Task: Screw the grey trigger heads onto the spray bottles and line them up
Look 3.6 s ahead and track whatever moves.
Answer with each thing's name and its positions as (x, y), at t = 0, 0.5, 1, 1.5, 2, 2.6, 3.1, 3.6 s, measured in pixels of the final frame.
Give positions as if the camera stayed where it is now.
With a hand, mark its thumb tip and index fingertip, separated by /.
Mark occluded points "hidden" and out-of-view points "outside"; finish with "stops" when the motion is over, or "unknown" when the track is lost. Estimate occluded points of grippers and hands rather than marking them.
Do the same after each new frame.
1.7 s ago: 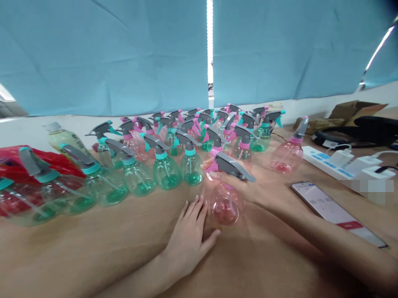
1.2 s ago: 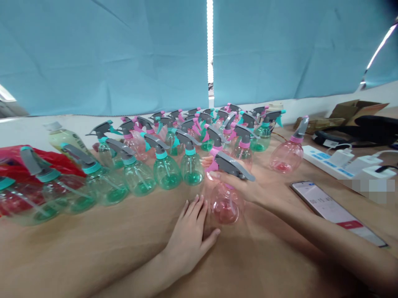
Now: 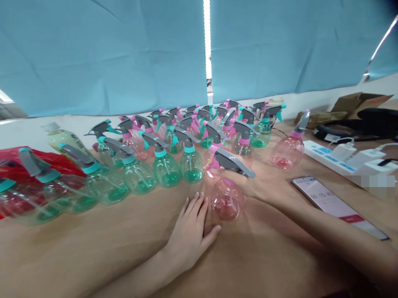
right hand: (212, 170)/(210, 168) (209, 168)/(221, 172) (215, 171)/(206, 161) (214, 171)/(204, 150) (215, 172)/(202, 152) (214, 169)/(203, 155) (212, 166)/(219, 175) (213, 167)/(215, 176)

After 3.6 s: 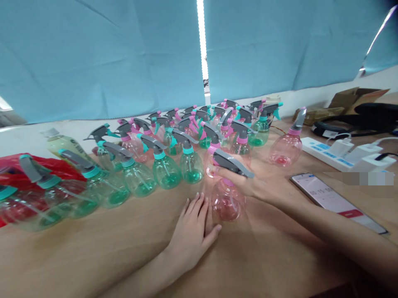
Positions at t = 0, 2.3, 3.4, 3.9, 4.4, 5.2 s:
pink spray bottle with grey trigger head: (227, 190) (227, 190) (227, 190) (225, 190) (225, 191) (274, 158)
left hand: (219, 226)/(209, 202) (219, 226)/(209, 202) (219, 227)/(209, 202) (219, 226)/(209, 202) (219, 225)/(210, 202) (253, 219)/(246, 198)
right hand: (211, 168)/(214, 176) (213, 170)/(211, 163) (212, 171)/(205, 161) (209, 172)/(215, 163) (208, 189)/(209, 172) (267, 160)/(275, 149)

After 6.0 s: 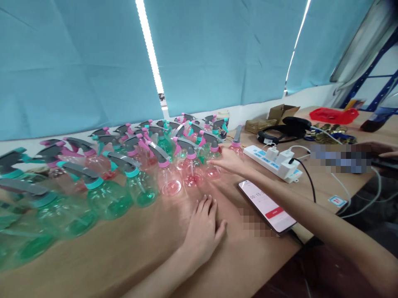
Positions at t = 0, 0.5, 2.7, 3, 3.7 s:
pink spray bottle with grey trigger head: (236, 146) (236, 146) (166, 227) (164, 217) (158, 217)
left hand: (223, 222)/(216, 202) (222, 220)/(217, 201) (181, 261)/(165, 217) (173, 256)/(164, 222) (173, 254)/(163, 225)
right hand: (208, 162)/(213, 151) (239, 149)/(246, 148) (163, 215)/(158, 197) (154, 203)/(154, 188) (146, 204)/(161, 200)

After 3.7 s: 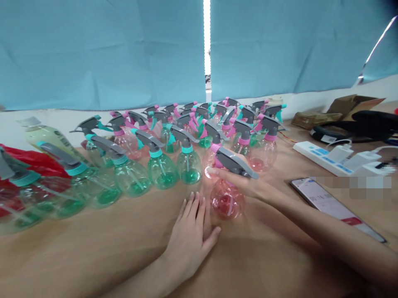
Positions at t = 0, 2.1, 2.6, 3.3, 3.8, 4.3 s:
right hand: (211, 173)/(225, 173) (217, 183)/(208, 172) (215, 181)/(219, 181) (215, 182)/(198, 170) (216, 183)/(200, 172) (215, 182)/(203, 176)

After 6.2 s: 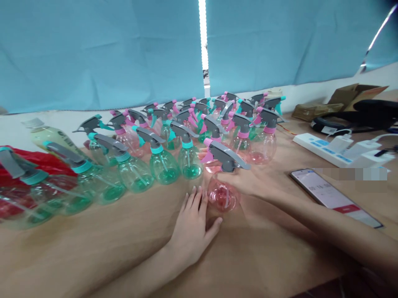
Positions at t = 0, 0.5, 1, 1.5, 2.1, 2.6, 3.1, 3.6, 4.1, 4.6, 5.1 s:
right hand: (219, 174)/(215, 173) (218, 174)/(206, 165) (218, 174)/(204, 167) (220, 174)/(214, 170) (219, 175)/(219, 177) (213, 171)/(206, 166) (211, 171)/(207, 168) (212, 170)/(213, 171) (213, 171)/(207, 171) (207, 171)/(213, 169) (209, 171)/(219, 171)

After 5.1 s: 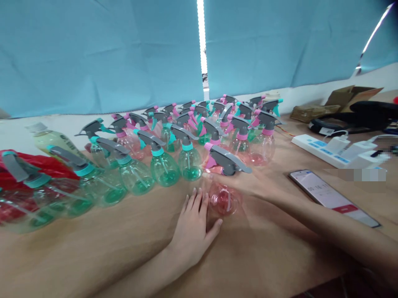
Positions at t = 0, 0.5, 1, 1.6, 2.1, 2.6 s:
pink spray bottle with grey trigger head: (225, 184) (225, 184) (229, 182) (315, 156) (299, 142) (288, 134)
left hand: (220, 220)/(209, 199) (221, 220)/(209, 198) (219, 217)/(210, 197) (242, 206)/(234, 189) (277, 190)/(268, 175) (277, 191)/(268, 175)
right hand: (209, 173)/(219, 173) (206, 176)/(210, 170) (207, 179)/(213, 164) (313, 146)/(300, 149) unknown

